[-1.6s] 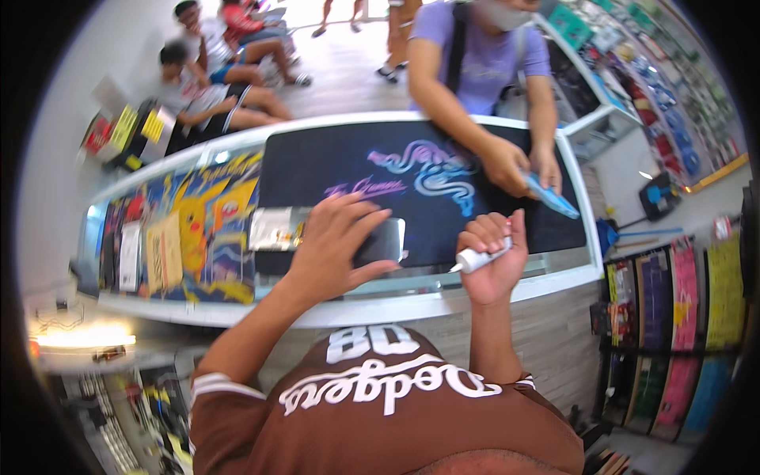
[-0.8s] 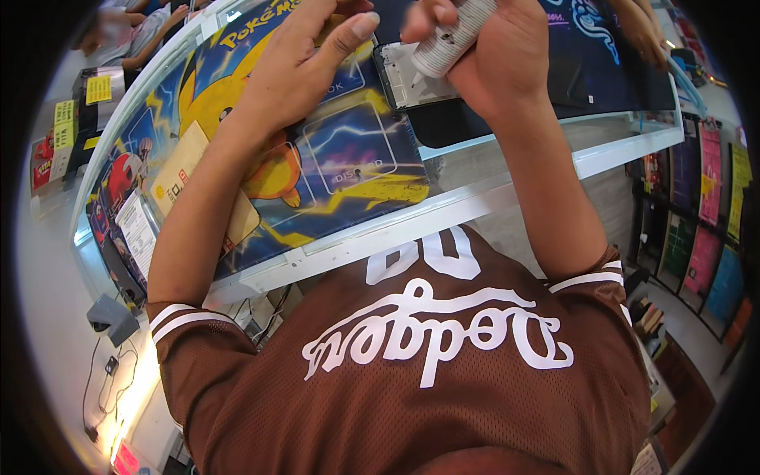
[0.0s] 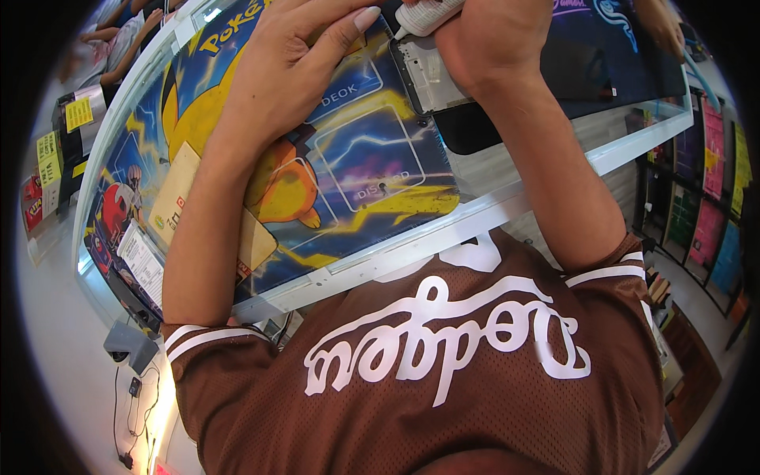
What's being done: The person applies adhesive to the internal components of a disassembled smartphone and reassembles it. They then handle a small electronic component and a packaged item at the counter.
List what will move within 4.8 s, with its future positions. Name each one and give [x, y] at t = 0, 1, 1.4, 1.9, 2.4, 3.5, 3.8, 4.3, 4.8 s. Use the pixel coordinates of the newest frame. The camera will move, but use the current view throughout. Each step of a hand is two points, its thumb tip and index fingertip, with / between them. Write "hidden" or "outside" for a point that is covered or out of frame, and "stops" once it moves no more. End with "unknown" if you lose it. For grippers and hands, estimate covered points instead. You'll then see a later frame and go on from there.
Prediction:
white glue tube: [431, 12] [424, 21] [423, 27] [425, 30] [428, 37] [431, 42] [433, 46] [427, 45] [432, 52]
left hand: [365, 11]/outside [371, 13]/outside [372, 12]/outside [370, 15]/outside [374, 16]/outside [372, 18]/[388, 2] [371, 20]/[387, 6] [370, 17]/[387, 1] [370, 22]/[386, 8]

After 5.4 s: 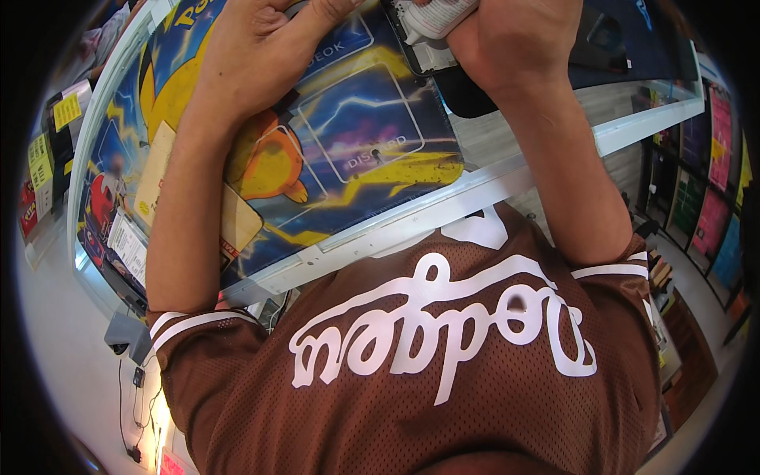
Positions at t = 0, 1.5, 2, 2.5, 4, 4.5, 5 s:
white glue tube: [441, 15] [444, 27] [450, 31] [456, 35] [452, 31] [436, 26] [441, 1]
left hand: outside outside outside [371, 2]/outside outside outside outside

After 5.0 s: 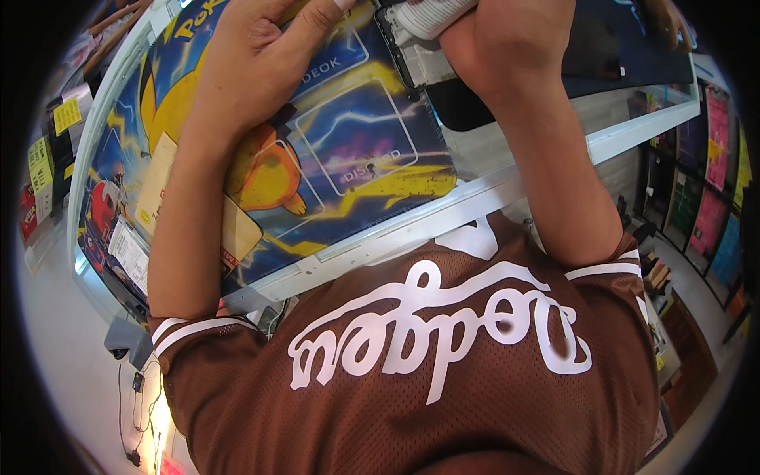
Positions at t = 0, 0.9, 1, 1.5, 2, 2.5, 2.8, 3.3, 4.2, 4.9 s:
white glue tube: [433, 14] outside outside outside outside outside outside outside outside outside

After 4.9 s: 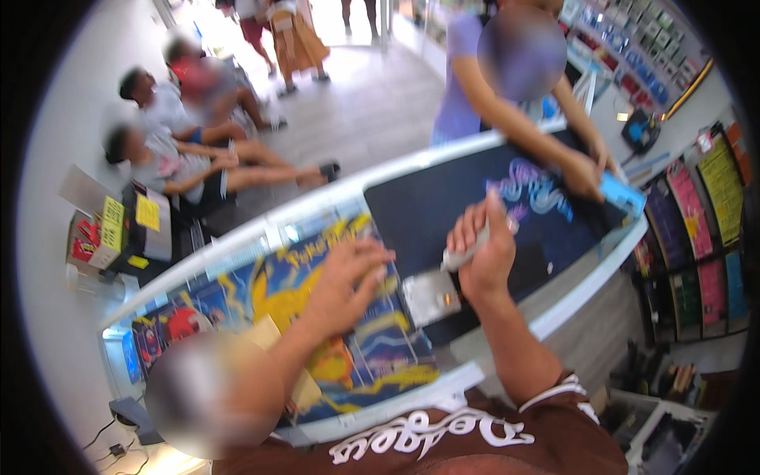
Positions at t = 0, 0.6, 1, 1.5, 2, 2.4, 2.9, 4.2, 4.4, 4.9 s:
white glue tube: [471, 243] [459, 244] [465, 246] [440, 248] [462, 244] [457, 281] [442, 291] [603, 262] [596, 286] [574, 285]
left hand: [377, 276]/[390, 259] [380, 265]/[387, 251] [378, 265]/[388, 250] [381, 257]/[389, 242] [381, 256]/[388, 244] [379, 254]/[387, 244] [381, 252]/[390, 243] [375, 260]/[386, 243] [371, 253]/[380, 236] [380, 265]/[381, 234]
right hand: [499, 193]/[483, 228] [489, 187]/[475, 220] [498, 188]/[481, 221] [468, 182]/[452, 217] [488, 178]/[479, 213] [476, 207]/[465, 250] [456, 218]/[447, 257] [622, 240]/[616, 258] [619, 270]/[611, 282] [609, 268]/[594, 280]

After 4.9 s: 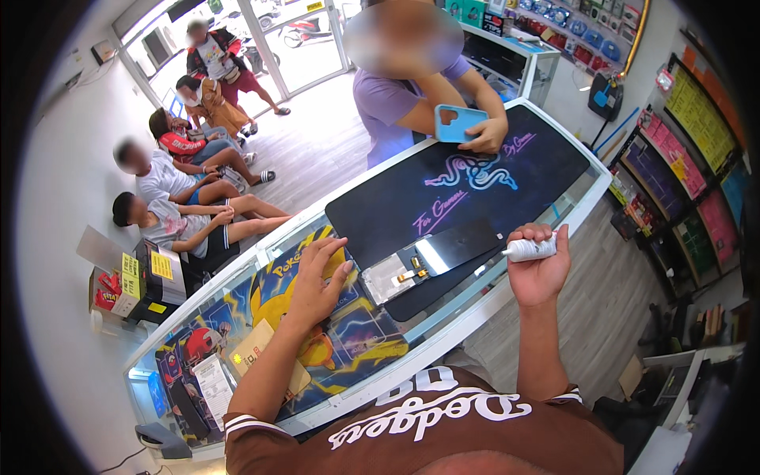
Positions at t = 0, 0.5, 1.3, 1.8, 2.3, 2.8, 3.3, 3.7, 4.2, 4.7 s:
white glue tube: [531, 249] [553, 227] [548, 191] [546, 185] [545, 184] [547, 183] stops
black phone screen with flex cable: [456, 246] [456, 246] [456, 241] [456, 241] [415, 238] [399, 242] [394, 237] [376, 243] [369, 255] [348, 253]
left hand: [346, 268]/[343, 243] [421, 249]/[413, 210] [460, 259]/[440, 210] [457, 257]/[440, 217] [423, 255]/[397, 214] [405, 262]/[385, 223] [394, 256]/[377, 215] [384, 268]/[358, 214] [372, 274]/[341, 218] [355, 278]/[323, 227]
right hand: [565, 224]/[547, 238] [572, 216]/[560, 214] [573, 189]/[554, 186] [569, 185]/[551, 182] [570, 183]/[552, 181] stops

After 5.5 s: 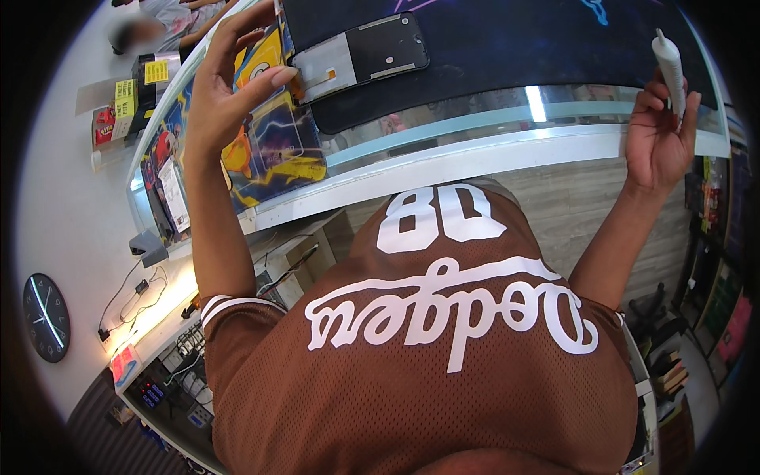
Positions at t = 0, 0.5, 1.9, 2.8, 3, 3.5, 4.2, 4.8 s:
white glue tube: [670, 71] [672, 72] [667, 72] [639, 65] [632, 63] [635, 59] [640, 62] [394, 75]
black phone screen with flex cable: [286, 38] [315, 35] [365, 52] [374, 52] [367, 57] [351, 61] stops
left hand: [282, 77]/[261, 12] [324, 73]/outside [369, 88]/[364, 22] [379, 110]/[367, 50] [365, 106]/[352, 52] [195, 101]/[205, 62] [250, 139]/[267, 145] [370, 140]/[337, 65]
right hand: [698, 109]/[675, 80] [700, 109]/[678, 80] [698, 110]/[676, 79] [675, 92]/[651, 69] [673, 91]/[647, 68] [675, 86]/[649, 62] [675, 82]/[654, 61] [438, 55]/[401, 48]

